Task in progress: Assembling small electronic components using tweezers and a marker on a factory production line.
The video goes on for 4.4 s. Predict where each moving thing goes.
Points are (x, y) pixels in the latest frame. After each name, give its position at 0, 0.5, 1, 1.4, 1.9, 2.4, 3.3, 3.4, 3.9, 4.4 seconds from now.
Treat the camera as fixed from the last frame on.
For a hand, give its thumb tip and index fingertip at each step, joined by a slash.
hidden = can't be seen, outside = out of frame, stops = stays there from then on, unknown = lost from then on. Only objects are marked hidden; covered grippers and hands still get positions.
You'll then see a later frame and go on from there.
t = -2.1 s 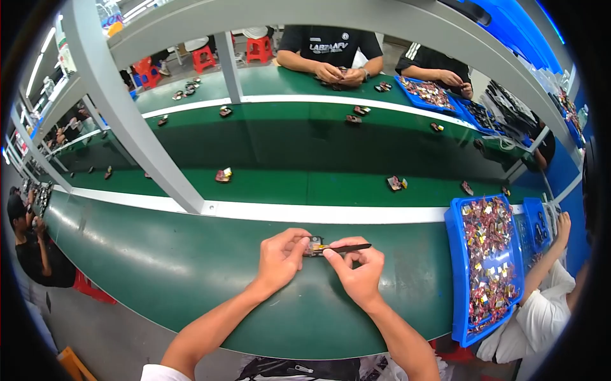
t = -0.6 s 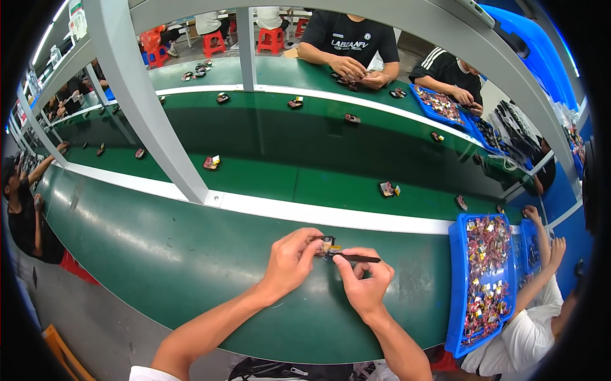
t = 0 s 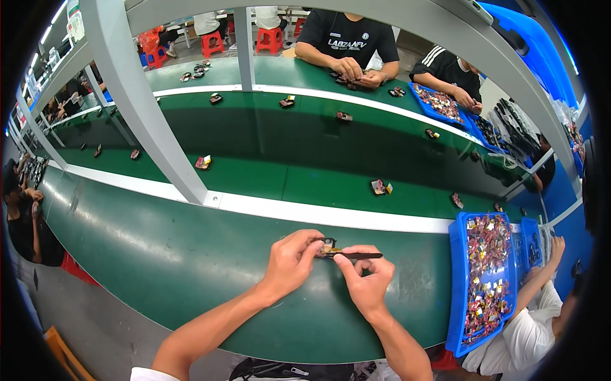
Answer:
black tweezers: (359, 255) (363, 251) (365, 252) (366, 261) (365, 266) (367, 266) (366, 273) (367, 273) (360, 279) (362, 261)
small black electronic module with battery: (327, 248) (341, 254) (346, 259) (347, 257) (345, 255) (346, 259) (351, 260) (356, 261) (371, 273) (271, 174)
left hand: (318, 243)/(320, 237) (320, 246)/(325, 240) (323, 246)/(326, 242) (324, 246)/(328, 243) (323, 245)/(328, 243) (326, 246)/(330, 244) (326, 247)/(330, 244) (331, 250)/(335, 245) (335, 249)/(336, 246) (254, 164)/(250, 166)
right hand: (341, 256)/(346, 253) (346, 254)/(349, 250) (346, 256)/(350, 250) (345, 259)/(349, 256) (343, 262)/(348, 259) (344, 264)/(350, 261) (342, 268)/(347, 267) (345, 268)/(349, 267) (343, 268)/(345, 270) (348, 255)/(356, 253)

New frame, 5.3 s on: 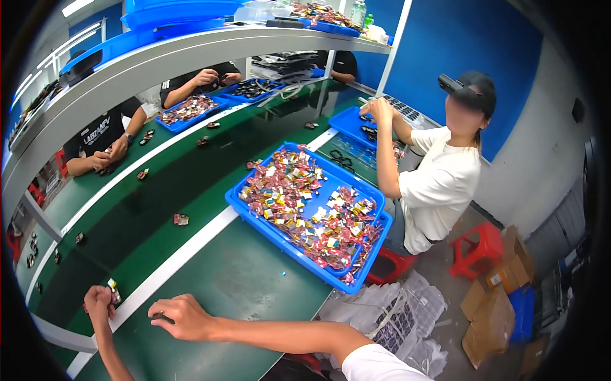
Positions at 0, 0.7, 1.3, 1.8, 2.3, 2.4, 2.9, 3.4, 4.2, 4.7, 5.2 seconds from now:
black tweezers: (160, 317) (174, 300) (176, 306) (176, 305) (176, 303) (176, 303) (179, 297) (187, 306) (192, 298) (196, 303) (198, 311)
small black electronic module with battery: (114, 294) (120, 332) (128, 331) (133, 331) (140, 331) (140, 332) (140, 326) (144, 322) (151, 315) (157, 312) (161, 312)
left hand: (107, 289)/(109, 294) (144, 320)/(147, 319) (149, 318)/(151, 315) (154, 318)/(155, 314) (156, 319)/(158, 314) (156, 320)/(159, 314) (155, 319)/(158, 309) (159, 316)/(163, 306) (166, 311)/(167, 301) (171, 308)/(172, 298) (177, 308)/(175, 300)
right hand: (156, 321)/(156, 315) (168, 312)/(169, 306) (172, 315)/(171, 306) (172, 315)/(171, 308) (171, 313)/(171, 307) (171, 314)/(172, 308) (174, 310)/(174, 302) (178, 315)/(179, 310) (186, 308)/(185, 302) (187, 311)/(186, 307) (188, 315)/(185, 317)

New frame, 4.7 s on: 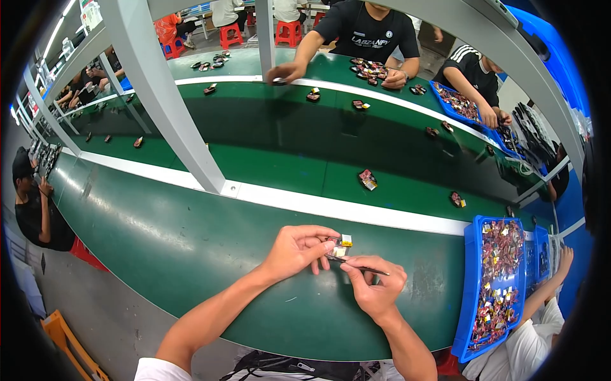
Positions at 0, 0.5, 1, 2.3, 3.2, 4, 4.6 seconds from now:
black tweezers: (365, 269) (356, 275) (367, 252) (356, 254) (372, 245) (364, 254) (362, 257)
small black electronic module with battery: (338, 249) (347, 254) (290, 155) (213, 149) stops
small black electronic module with battery: (368, 179) (368, 179) (368, 179) (361, 198) (326, 263) (334, 252) (333, 251)
left hand: (332, 245)/(339, 236) (332, 247)/(335, 238) (272, 146)/(262, 146) (335, 184)/(331, 182) (318, 239)/(319, 236) (320, 242)/(321, 238) (321, 242)/(324, 236)
right hand: (346, 264)/(352, 261) (340, 266)/(340, 267) (353, 247)/(361, 244) (345, 249)/(353, 245) (358, 245)/(366, 239) (347, 257)/(354, 252) (347, 256)/(353, 252)

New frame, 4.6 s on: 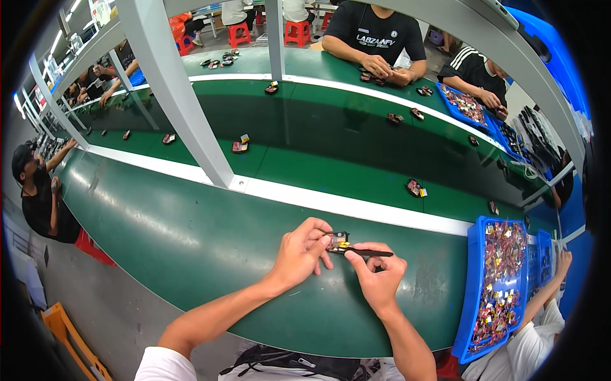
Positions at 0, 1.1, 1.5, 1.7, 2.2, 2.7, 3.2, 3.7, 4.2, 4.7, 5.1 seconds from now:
black tweezers: (367, 252) (379, 250) (376, 262) (376, 261) (376, 262) (377, 258) (375, 260) (375, 266) (367, 277) (370, 269) (374, 272)
left hand: (326, 237)/(329, 232) (333, 237)/(340, 231) (333, 237)/(342, 231) unknown
right hand: (351, 251)/(358, 247) (360, 251)/(365, 245) (355, 254)/(360, 253) (354, 254)/(361, 254) (354, 255)/(360, 253) (356, 254)/(363, 251) (353, 257)/(360, 253) (351, 260)/(357, 257) (350, 265)/(350, 267) (348, 263)/(354, 262) (351, 264)/(354, 264)

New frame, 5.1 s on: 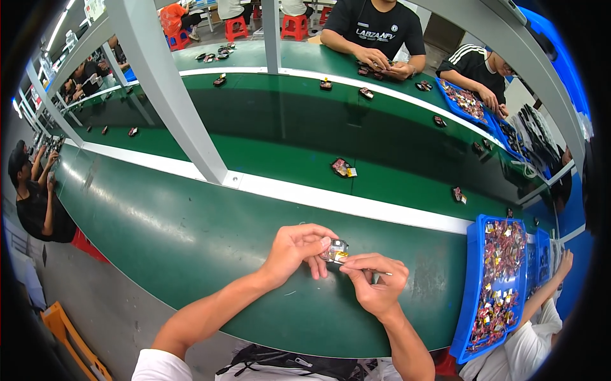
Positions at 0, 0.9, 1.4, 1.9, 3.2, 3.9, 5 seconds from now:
black tweezers: (370, 271) (356, 274) (357, 267) (374, 247) stops
small black electronic module with battery: (336, 251) (352, 259) (367, 266) (276, 147) (226, 139) stops
small black electronic module with battery: (342, 169) (342, 169) (342, 169) (342, 169) (346, 246) (353, 244) (353, 248)
left hand: (327, 239)/(336, 237) (330, 244)/(331, 239) (329, 236)/(327, 232) (271, 134)/(267, 131) (330, 236)/(333, 232) (333, 239)/(335, 233) (335, 243)/(337, 234)
right hand: (346, 263)/(350, 264) (340, 264)/(340, 266) (343, 259)/(346, 261) (361, 245)/(370, 241) (361, 250)/(367, 246) (356, 251)/(361, 247) (357, 252)/(361, 245)

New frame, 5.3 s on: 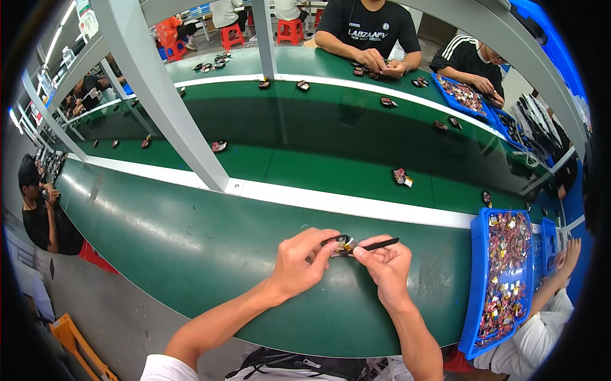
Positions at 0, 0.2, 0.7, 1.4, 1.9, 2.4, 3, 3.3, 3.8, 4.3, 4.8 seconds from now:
black tweezers: (376, 246) (377, 245) (379, 247) (376, 262) (374, 259) (369, 268) (364, 276) (362, 278) (373, 251) (368, 248) (380, 244)
small black electronic module with battery: (343, 246) (346, 246) (342, 247) (341, 246) (341, 248) (340, 251) (339, 251) (338, 252) (308, 165) (284, 151) (284, 151)
small black electronic module with battery: (402, 177) (402, 177) (402, 177) (402, 177) (402, 177) (402, 177) (402, 177) (402, 177) (402, 177) (350, 171) (354, 215)
left hand: (332, 244)/(336, 234) (333, 244)/(339, 234) (331, 240)/(338, 237) (331, 239)/(339, 235) (330, 239)/(337, 236) (332, 242)/(339, 237) (338, 248)/(341, 241) (335, 244)/(336, 236) (303, 160)/(300, 159) (338, 161)/(335, 155) (328, 194)/(325, 192)
right hand: (358, 251)/(361, 245) (359, 251)/(362, 244) (359, 252)/(362, 246) (352, 260)/(358, 259) (353, 259)/(360, 254) (348, 264)/(354, 261) (347, 266)/(347, 267) (344, 265)/(344, 268) (360, 247)/(367, 245) (357, 246)/(364, 243) (366, 244)/(372, 241)

